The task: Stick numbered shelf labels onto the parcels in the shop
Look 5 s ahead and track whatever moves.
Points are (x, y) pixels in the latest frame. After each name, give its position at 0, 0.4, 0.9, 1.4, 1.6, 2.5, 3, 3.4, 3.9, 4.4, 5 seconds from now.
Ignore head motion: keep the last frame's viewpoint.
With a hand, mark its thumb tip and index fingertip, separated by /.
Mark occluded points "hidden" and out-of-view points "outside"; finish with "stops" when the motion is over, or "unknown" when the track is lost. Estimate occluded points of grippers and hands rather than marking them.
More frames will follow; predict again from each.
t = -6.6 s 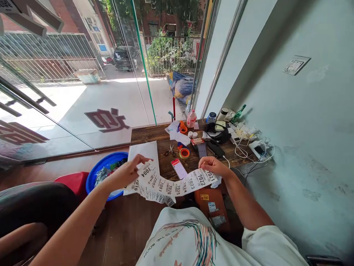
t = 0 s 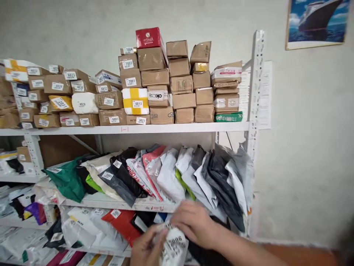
long strip of numbered labels: (173, 248) (180, 156) (199, 164) (177, 153) (164, 145) (148, 136) (150, 135) (153, 130) (149, 128) stops
white label 7005: hidden (159, 142) (163, 116) stops
white label 7006: hidden hidden (183, 150) (164, 132) (157, 124) (155, 99) stops
white label 7008: hidden hidden hidden hidden hidden (151, 117) (151, 114) (157, 77) (164, 79) stops
white label 7009: hidden hidden hidden hidden hidden hidden hidden (155, 111) (146, 108) (150, 108) (149, 110)
right hand: (175, 227)/(169, 228) (171, 133)/(170, 135) (175, 114)/(170, 114) (171, 131)/(168, 129) (163, 123)/(163, 121) (152, 102)/(151, 95) (150, 111)/(150, 110) (154, 78)/(154, 79) (159, 82)/(160, 78) (160, 86)/(159, 87) (148, 109)/(148, 107)

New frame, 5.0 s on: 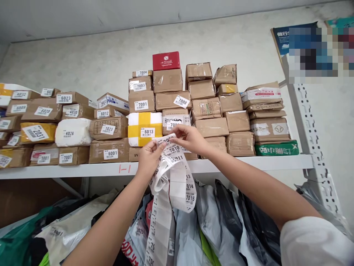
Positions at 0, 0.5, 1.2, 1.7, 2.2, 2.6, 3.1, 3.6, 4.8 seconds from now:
long strip of numbered labels: (173, 176) (175, 172) (164, 168) (184, 160) (182, 170) (165, 182) (172, 169) (152, 172) (232, 197)
white label 7009: (167, 140) (171, 90) (171, 84) stops
white label 7010: hidden hidden (162, 136) (183, 125) (191, 125) (163, 158) (166, 95) (163, 60) (192, 65)
white label 7011: hidden hidden hidden hidden hidden hidden (174, 138) (154, 144) (229, 172)
left hand: (166, 143)/(165, 141) (173, 148)/(170, 150) (154, 136)/(156, 140) (157, 170)/(160, 160) (152, 219)/(153, 215) (166, 162)/(158, 154) (174, 147)/(166, 153) (152, 153)/(151, 160) (230, 181)/(228, 175)
right hand: (171, 140)/(170, 137) (174, 89)/(173, 90) (161, 140)/(161, 127) (184, 125)/(186, 122) (190, 125)/(193, 125) (166, 157)/(167, 152) (170, 90)/(170, 91) (173, 52)/(170, 44) (232, 171)/(228, 168)

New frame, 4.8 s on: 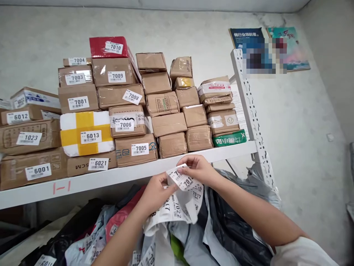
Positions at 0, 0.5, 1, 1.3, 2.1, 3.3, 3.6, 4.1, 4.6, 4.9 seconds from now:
long strip of numbered labels: (178, 199) (180, 189) (172, 198) (177, 192) (180, 188) (179, 172) (178, 170) (174, 180) (195, 177) (191, 176)
white label 7011: (177, 173) (171, 163) (172, 151) stops
white label 7012: hidden hidden (172, 169) (171, 161) (176, 163) (173, 125) stops
white label 7013: hidden hidden hidden hidden hidden (174, 145) (174, 143) (177, 149) (209, 117) (222, 125)
left hand: (179, 182)/(180, 174) (175, 165)/(173, 174) (165, 174)/(162, 186) (176, 163)/(176, 164) (181, 164)/(179, 162) (176, 150)/(174, 150) (179, 149)/(176, 148) (179, 159)/(178, 153) (171, 195)/(163, 183) (165, 207)/(162, 212)
right hand: (178, 172)/(177, 168) (175, 158)/(176, 159) (172, 160)/(171, 148) (175, 163)/(176, 159) (178, 163)/(178, 158) (177, 146)/(177, 143) (176, 146)/(176, 142) (179, 148)/(178, 145) (211, 119)/(214, 118) (223, 127)/(225, 127)

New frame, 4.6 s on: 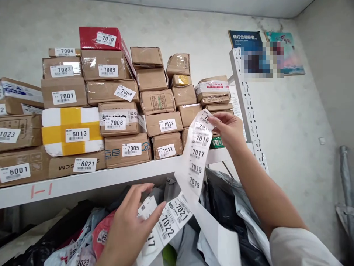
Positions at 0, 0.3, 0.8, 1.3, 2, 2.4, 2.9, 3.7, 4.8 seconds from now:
long strip of numbered labels: (189, 181) (185, 180) (235, 241) (226, 259) outside outside outside outside (152, 174)
white label 7013: (206, 117) (220, 125) hidden hidden hidden hidden hidden (163, 232) (157, 102)
left hand: (162, 201)/(155, 187) (156, 214)/(152, 219) unknown
right hand: (208, 118)/(211, 117) (221, 127)/(222, 127) (225, 184)/(218, 184) (291, 245)/(284, 245) outside outside outside (168, 237)/(165, 231) (147, 124)/(148, 116)

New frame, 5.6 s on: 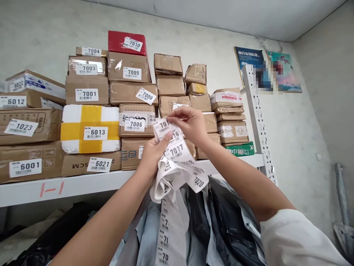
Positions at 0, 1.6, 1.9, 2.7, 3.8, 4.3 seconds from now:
long strip of numbered labels: (174, 166) (168, 155) (172, 152) (162, 189) (184, 194) (210, 227)
small flat brown cardboard box: (168, 64) (168, 64) (168, 64) (167, 63) (191, 59) (194, 113)
white label 7014: (163, 126) (173, 84) (173, 84) (173, 84) hidden hidden
white label 7016: hidden (165, 123) (161, 102) (169, 61) (196, 64) hidden
left hand: (174, 134)/(173, 141) (160, 126)/(160, 133) (175, 138)/(169, 138) (160, 170)/(158, 172) (184, 168)/(175, 166) (215, 195)/(212, 156)
right hand: (169, 116)/(170, 116) (166, 119)/(169, 114) (171, 88)/(167, 89) (167, 75)/(169, 55) (197, 74)/(195, 39) (195, 154)/(196, 152)

